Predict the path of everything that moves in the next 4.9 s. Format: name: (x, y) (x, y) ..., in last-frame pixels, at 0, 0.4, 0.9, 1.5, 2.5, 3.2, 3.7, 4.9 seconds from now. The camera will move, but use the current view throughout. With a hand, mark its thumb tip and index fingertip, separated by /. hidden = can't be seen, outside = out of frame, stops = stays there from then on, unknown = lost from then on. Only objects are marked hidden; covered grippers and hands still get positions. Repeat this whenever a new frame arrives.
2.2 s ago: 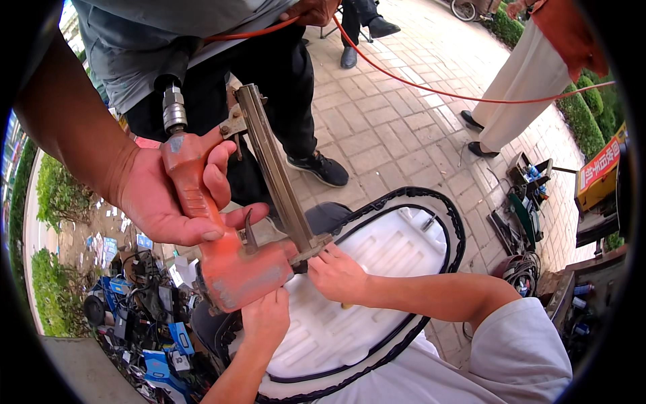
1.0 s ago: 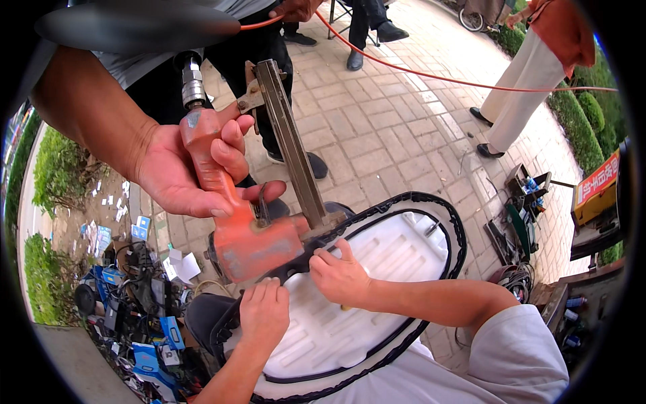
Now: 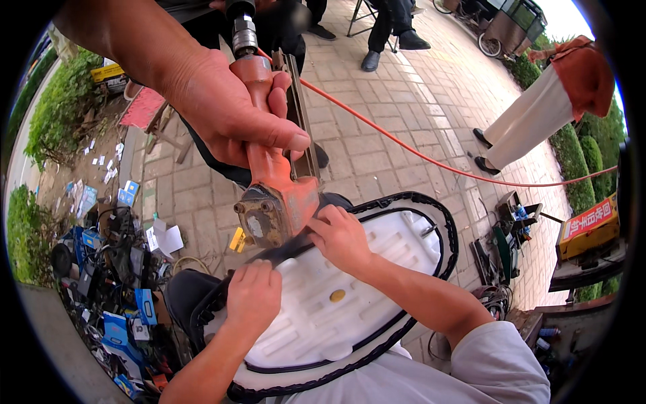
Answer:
left hand: (273, 283)/(271, 278) (270, 283)/(276, 269) (271, 279)/(274, 267) (273, 281)/(271, 274) (269, 282)/(269, 272) (257, 282)/(258, 269) (263, 279)/(262, 272) (267, 277)/(264, 273)
right hand: (312, 237)/(309, 222) (319, 242)/(313, 236) (318, 241)/(303, 233) (323, 252)/(311, 243) (318, 256)/(317, 253) (311, 262)/(309, 261) (316, 259)/(312, 260) (320, 258)/(315, 257)

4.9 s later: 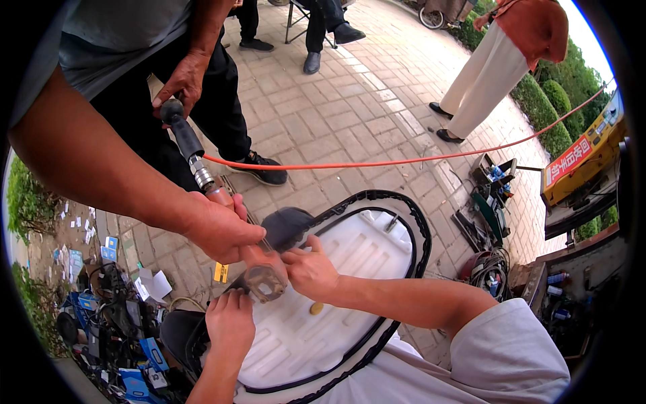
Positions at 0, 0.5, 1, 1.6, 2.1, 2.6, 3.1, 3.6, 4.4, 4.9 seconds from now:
left hand: (248, 304)/(244, 302) (251, 304)/(244, 297) (251, 305)/(244, 295) (251, 303)/(245, 296) (247, 307)/(245, 302) (244, 309)/(247, 296) (245, 310)/(246, 289) (243, 308)/(244, 299) (244, 308)/(243, 302) (252, 304)/(248, 297)
right hand: (296, 274)/(290, 275) (297, 274)/(287, 269) (297, 274)/(281, 263) (296, 273)/(281, 262) (292, 274)/(287, 272) (292, 275)/(283, 269) (295, 276)/(284, 262) (293, 277)/(282, 264) (289, 279)/(288, 276) (300, 269)/(297, 266)

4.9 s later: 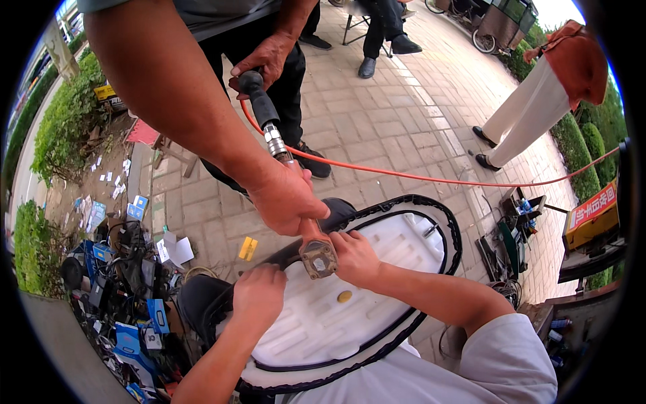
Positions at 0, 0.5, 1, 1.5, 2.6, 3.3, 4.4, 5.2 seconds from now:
left hand: (281, 282)/(279, 274) (280, 282)/(277, 278) (280, 276)/(278, 276) (278, 273)/(276, 272) (284, 280)/(285, 275) stops
right hand: (333, 258)/(331, 255) (331, 268)/(326, 261) (325, 262)/(317, 255) (321, 260)/(314, 250) (326, 254)/(322, 243) (333, 253)/(323, 238) (336, 257)/(334, 255) (330, 248)/(324, 235)

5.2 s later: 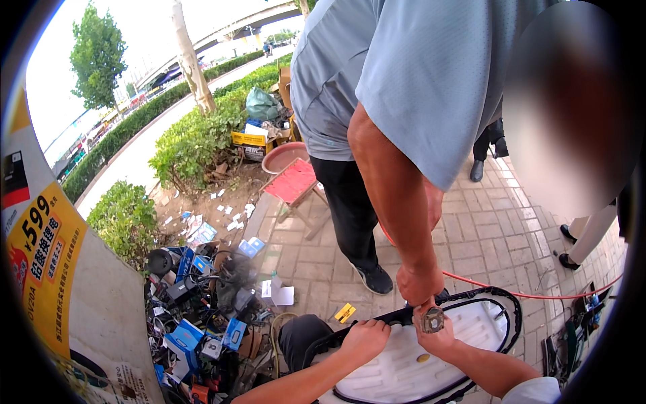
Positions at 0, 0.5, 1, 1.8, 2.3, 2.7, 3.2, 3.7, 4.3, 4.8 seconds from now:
right hand: (419, 322)/(417, 310) (417, 324)/(416, 314) (417, 323)/(413, 311) (414, 320)/(409, 312) (422, 326)/(418, 317) (422, 341)/(419, 324) (414, 357)/(417, 322) (418, 342)/(420, 330) (421, 320)/(422, 317) (425, 317)/(424, 317)

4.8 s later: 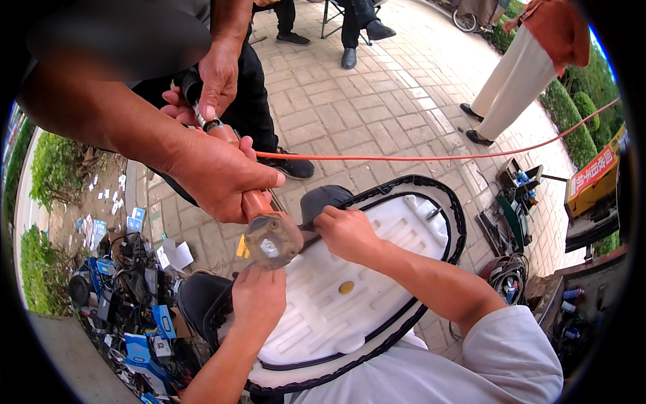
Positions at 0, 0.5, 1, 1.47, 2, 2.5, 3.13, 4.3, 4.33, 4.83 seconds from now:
right hand: (322, 229)/(321, 229) (325, 229)/(328, 229) (322, 234)/(326, 233) (322, 232)/(324, 230) (355, 176)/(348, 183) (311, 233)/(306, 223) (328, 257)/(316, 251) (319, 251)/(315, 243) (319, 251)/(314, 242) (318, 245)/(312, 238)

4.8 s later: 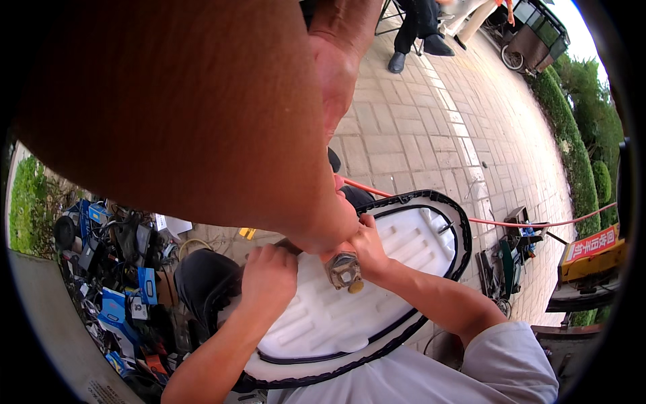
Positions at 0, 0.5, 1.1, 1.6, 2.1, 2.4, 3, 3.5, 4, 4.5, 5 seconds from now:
scooter seat with white base and black cover: (353, 287) (353, 285) (354, 284) (354, 284) (360, 295) (358, 300) (358, 299) (358, 296) (353, 304) (353, 305) (354, 296)
left hand: (288, 270)/(287, 264) (290, 267)/(288, 262) (289, 267)/(289, 263) (290, 268)/(289, 264) (298, 274)/(300, 266) (293, 278)/(295, 270) (292, 275)/(298, 261) (297, 277)/(300, 264) (295, 267)/(296, 261) (283, 250)/(283, 247) (260, 272)/(244, 250)
right hand: (335, 250)/(332, 242) (336, 252)/(329, 239) (337, 252)/(329, 239) (336, 251)/(330, 241) (348, 249)/(343, 246) (343, 251)/(337, 243) (338, 258)/(327, 248) (339, 255)/(334, 249) (328, 273)/(323, 258) (295, 258)/(288, 242) (309, 250)/(299, 243)

